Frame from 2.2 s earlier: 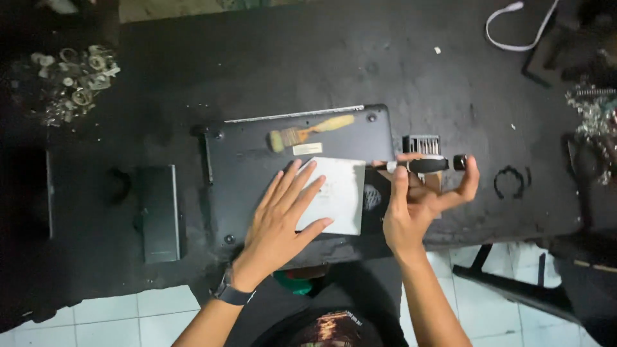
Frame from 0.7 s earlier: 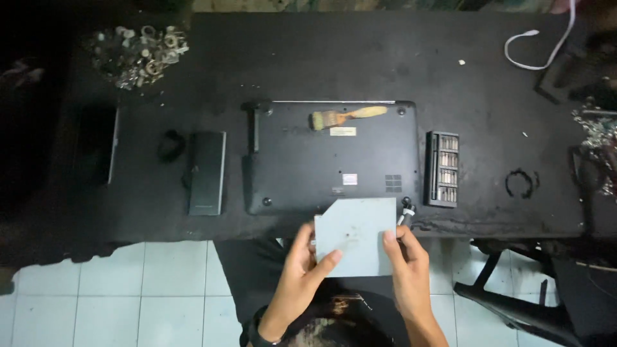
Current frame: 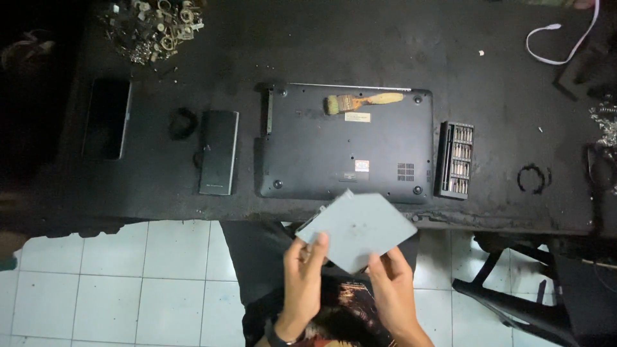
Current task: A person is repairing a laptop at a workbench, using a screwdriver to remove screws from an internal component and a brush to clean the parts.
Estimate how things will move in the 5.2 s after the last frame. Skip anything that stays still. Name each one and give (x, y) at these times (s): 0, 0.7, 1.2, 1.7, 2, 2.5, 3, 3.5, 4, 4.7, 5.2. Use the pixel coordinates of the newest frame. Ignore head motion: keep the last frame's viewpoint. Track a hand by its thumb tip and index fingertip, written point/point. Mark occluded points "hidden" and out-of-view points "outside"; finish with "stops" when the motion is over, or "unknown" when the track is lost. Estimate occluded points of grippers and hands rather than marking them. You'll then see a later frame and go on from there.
black and white screwdriver: (426, 213) (455, 212) (462, 166) (462, 149) (459, 148) (422, 154) (417, 149) (419, 145) (417, 146) (425, 145) (431, 142)
slim optical disc drive: (358, 230) (346, 226) (375, 165) (375, 165) (374, 166) (369, 166) (367, 163) (368, 163) stops
left hand: (323, 244)/(322, 250) (330, 222)/(330, 205) (367, 171)/(376, 158) (371, 171)/(377, 156) (371, 171)/(377, 156) (370, 175)/(377, 157) (370, 170)/(377, 157) (370, 171)/(376, 156) (369, 169)/(377, 156) stops
right hand: (375, 256)/(372, 232) (438, 222)/(473, 192) (423, 168)/(529, 155) (434, 149)/(522, 141) (427, 147)/(516, 138) (395, 157)/(449, 150) (396, 167)/(447, 139) (400, 163)/(448, 129) (399, 164)/(446, 124) (402, 165)/(459, 128) (409, 158)/(469, 121)

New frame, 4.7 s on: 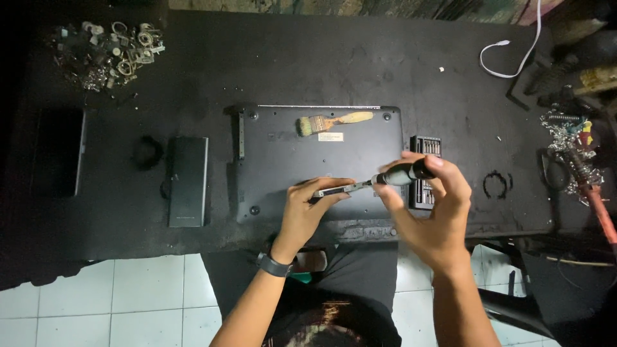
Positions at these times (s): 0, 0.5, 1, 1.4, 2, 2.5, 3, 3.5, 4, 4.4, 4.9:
black and white screwdriver: (399, 174) (405, 172) (409, 169) (451, 158) (395, 164) (412, 162) (395, 153) (387, 156) (387, 155) (400, 159) (469, 185)
slim optical disc drive: (347, 188) (349, 187) (350, 185) (348, 175) (345, 183) (341, 181) (345, 175) (345, 180) (344, 181) (352, 183) (350, 182)
left hand: (347, 194)/(354, 183) (347, 192)/(354, 185) (347, 192)/(353, 182) (341, 186)/(340, 169) (338, 183)/(339, 175) (328, 177)/(329, 175) (297, 155)/(299, 155) (229, 79)/(226, 86) (227, 77)/(226, 85) (314, 152)/(297, 128) (328, 189)/(336, 179)
right hand: (378, 192)/(430, 160) (385, 186)/(439, 156) (387, 180)/(451, 155) (419, 167)/(501, 143) (378, 176)/(430, 155) (391, 166)/(424, 148) (387, 159)/(393, 150) (378, 162)/(385, 153) (375, 162)/(383, 152) (392, 164)/(399, 153) (444, 184)/(520, 174)

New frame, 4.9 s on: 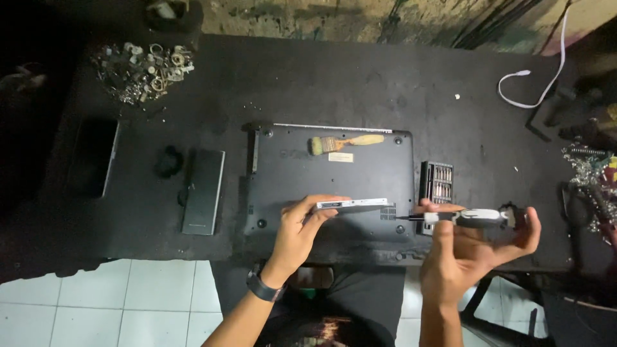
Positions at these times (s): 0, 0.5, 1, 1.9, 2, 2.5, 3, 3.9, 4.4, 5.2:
black and white screwdriver: (469, 218) (415, 203) (408, 201) (378, 201) (371, 212) (374, 204) (372, 201) (385, 193) (387, 191) (396, 148)
left hand: (331, 209)/(340, 201) (331, 215)/(339, 206) (332, 216)/(339, 206) (326, 213)/(342, 205) (326, 212)/(342, 204) (333, 211)/(342, 203) (332, 212)/(343, 205) (329, 211)/(341, 202) (330, 210)/(341, 202) (329, 200)/(333, 189)
right hand: (444, 214)/(520, 211) (399, 204)/(456, 195) (390, 203)/(447, 193) (357, 216)/(393, 190) (354, 220)/(382, 202) (353, 212)/(387, 184) (355, 217)/(381, 182) (364, 211)/(408, 183) (366, 209)/(411, 178) (379, 162)/(423, 127)

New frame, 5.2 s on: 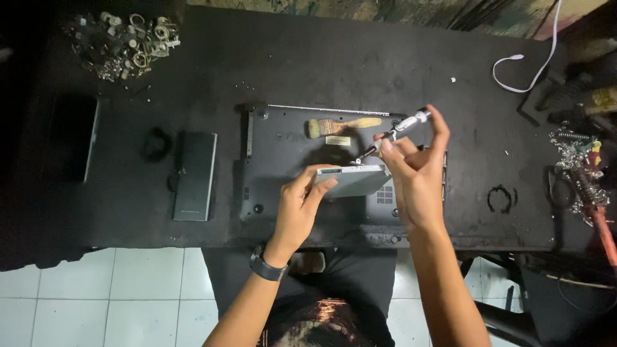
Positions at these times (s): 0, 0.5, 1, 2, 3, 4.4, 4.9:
black and white screwdriver: (400, 129) (407, 123) (412, 124) (446, 170) (413, 163) (406, 156) (411, 159)
slim optical disc drive: (352, 179) (336, 179) (334, 183) (337, 171) (337, 171) (337, 171) (338, 179)
silver metal drive cover: (354, 184) (336, 179) (334, 183) (337, 171) (337, 171) (337, 171) (338, 179)
small metal bracket: (357, 161) (364, 143) (363, 152) (358, 181) (293, 171) hidden (227, 82)
left hand: (330, 182)/(334, 171) (326, 171)/(307, 153) (325, 180)/(301, 151) (360, 187)/(372, 183) (328, 178)/(304, 185) (231, 75)/(235, 70) (320, 191)/(301, 150)
right hand: (384, 144)/(428, 108) (390, 132)/(440, 108) (393, 135)/(451, 111) (412, 174)/(499, 162) (386, 171)/(461, 149) (389, 167)/(437, 147) (406, 163)/(446, 149)

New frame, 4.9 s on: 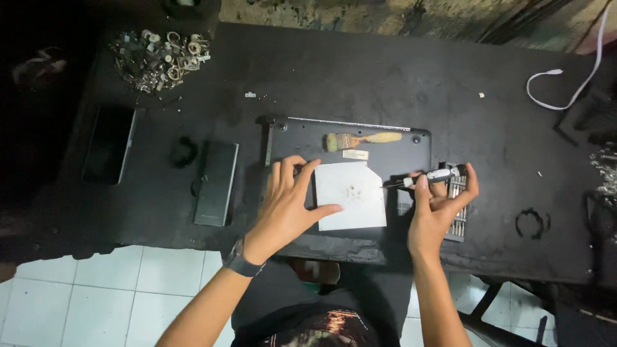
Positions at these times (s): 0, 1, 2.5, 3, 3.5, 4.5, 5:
black and white screwdriver: (430, 177) (435, 300) (337, 294) (354, 291) (380, 299) (585, 224) (592, 207)
slim optical disc drive: (350, 196) (366, 331) (313, 341) (323, 341) (320, 311) (340, 202) (348, 200)
silver metal drive cover: (350, 196) (368, 340) (313, 340) (322, 340) outside (511, 219) (504, 216)
left hand: (332, 206)/(316, 164) (343, 332)/(346, 312) unknown
right hand: (425, 180)/(468, 168) (413, 337)/(393, 331) (317, 325)/(323, 306) (330, 323)/(337, 313) (361, 339)/(365, 337) (545, 216)/(553, 219) (560, 204)/(565, 188)

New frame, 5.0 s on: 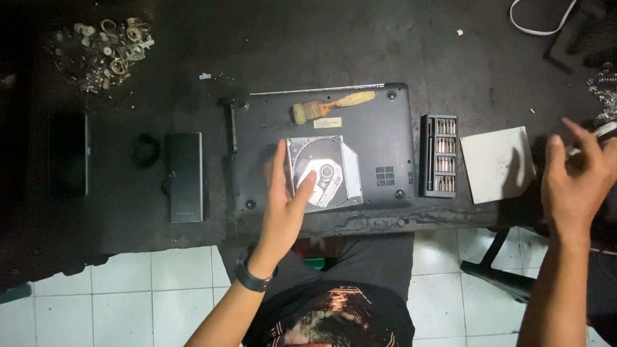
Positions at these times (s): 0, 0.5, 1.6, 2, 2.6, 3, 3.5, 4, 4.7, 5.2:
black and white screwdriver: (593, 137) (436, 170) (367, 139) (370, 138) (363, 154) (361, 158) (358, 158) (360, 155) (365, 154) (366, 153)
black smartphone: (67, 155) (67, 155) (67, 155) (67, 155) (67, 155) (67, 155) (67, 155) (67, 155) (67, 145) (21, 171)
left hand: (309, 174)/(278, 140) (316, 187)/(302, 148) (329, 200)/(313, 143) (329, 200)/(314, 143) (331, 200)/(317, 145) (331, 200)/(317, 145) (331, 201)/(317, 145) (280, 199)/(257, 152) (88, 159)/(42, 143) outside
right hand: (558, 140)/(562, 120) (410, 187)/(484, 146) (356, 146)/(390, 128) (357, 146)/(393, 127) (353, 159)/(388, 145) (349, 162)/(383, 149) (344, 164)/(375, 149) (347, 162)/(383, 140) (350, 164)/(387, 137) (352, 164)/(387, 137)

